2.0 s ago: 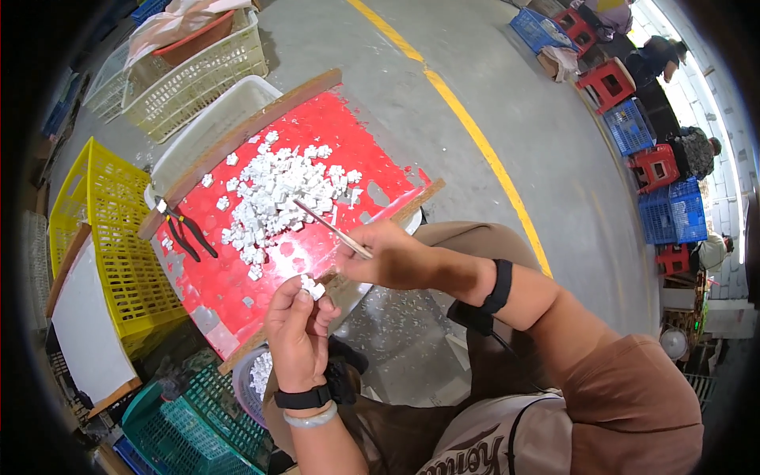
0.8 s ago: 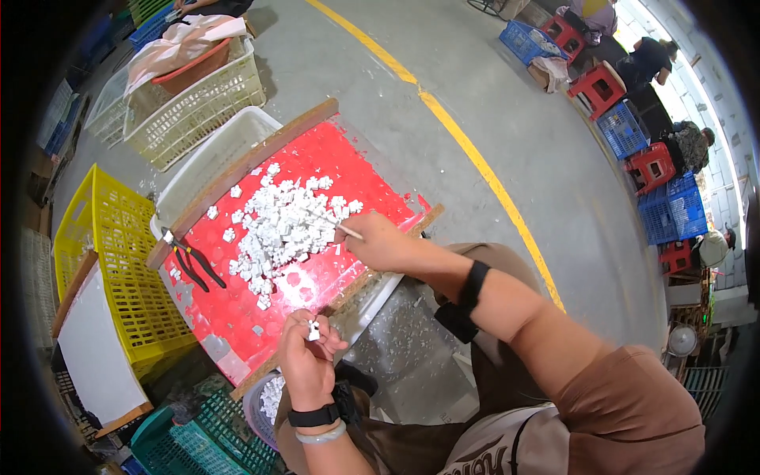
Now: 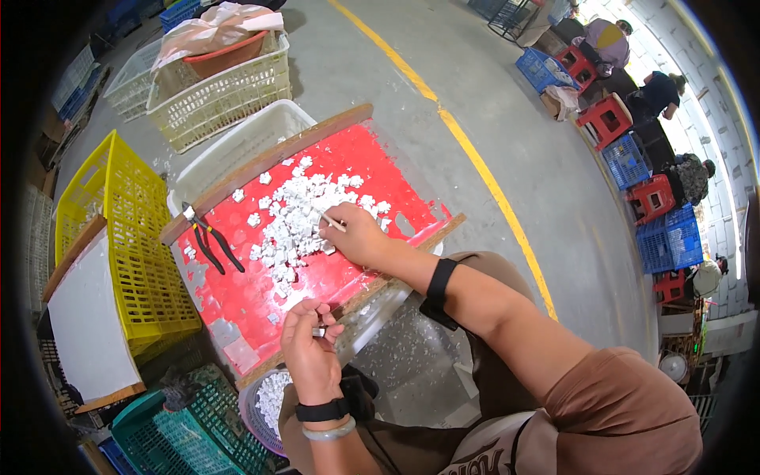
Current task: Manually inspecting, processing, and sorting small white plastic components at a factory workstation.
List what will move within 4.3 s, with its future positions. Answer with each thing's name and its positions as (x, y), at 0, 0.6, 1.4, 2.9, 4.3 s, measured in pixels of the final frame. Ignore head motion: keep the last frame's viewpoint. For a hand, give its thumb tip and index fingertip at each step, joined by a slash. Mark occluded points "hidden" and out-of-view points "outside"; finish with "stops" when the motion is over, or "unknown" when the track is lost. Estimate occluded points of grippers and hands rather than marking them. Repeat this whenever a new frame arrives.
wooden-handled trimming knife: (327, 218) (357, 241) (375, 237) (371, 243) (445, 264)
small white flower-shaped plastic piece: hidden (346, 288) (361, 285) (361, 287) (358, 300)
left hand: (313, 313)/(315, 304) (335, 296)/(338, 290) (347, 290)/(351, 291) (350, 293)/(358, 281) (348, 303)/(356, 292)
right hand: (324, 233)/(325, 228) (356, 282)/(356, 284) (376, 280)/(375, 282) (377, 288)/(366, 274) (415, 290)/(406, 294)

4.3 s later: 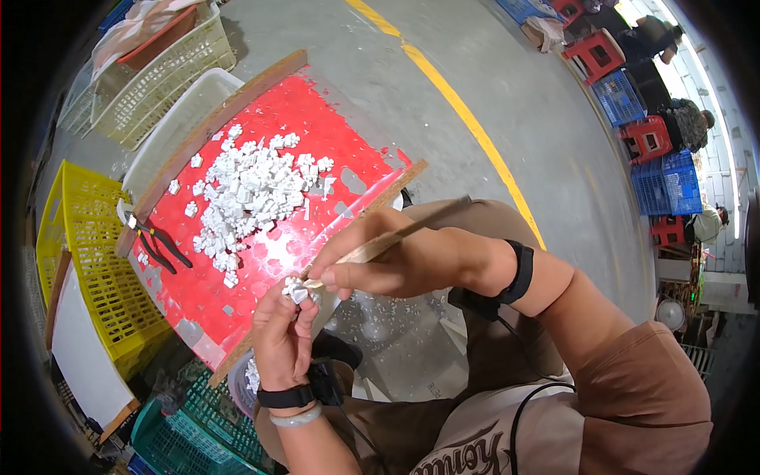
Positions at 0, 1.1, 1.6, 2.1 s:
wooden-handled trimming knife: (382, 242) (357, 231) (354, 236) (381, 267)
left hand: (282, 294)/(292, 278) (271, 298)/(278, 281) stops
right hand: (342, 283)/(336, 285) (329, 245)/(316, 263) (329, 247)/(314, 266) (339, 297)/(321, 288)

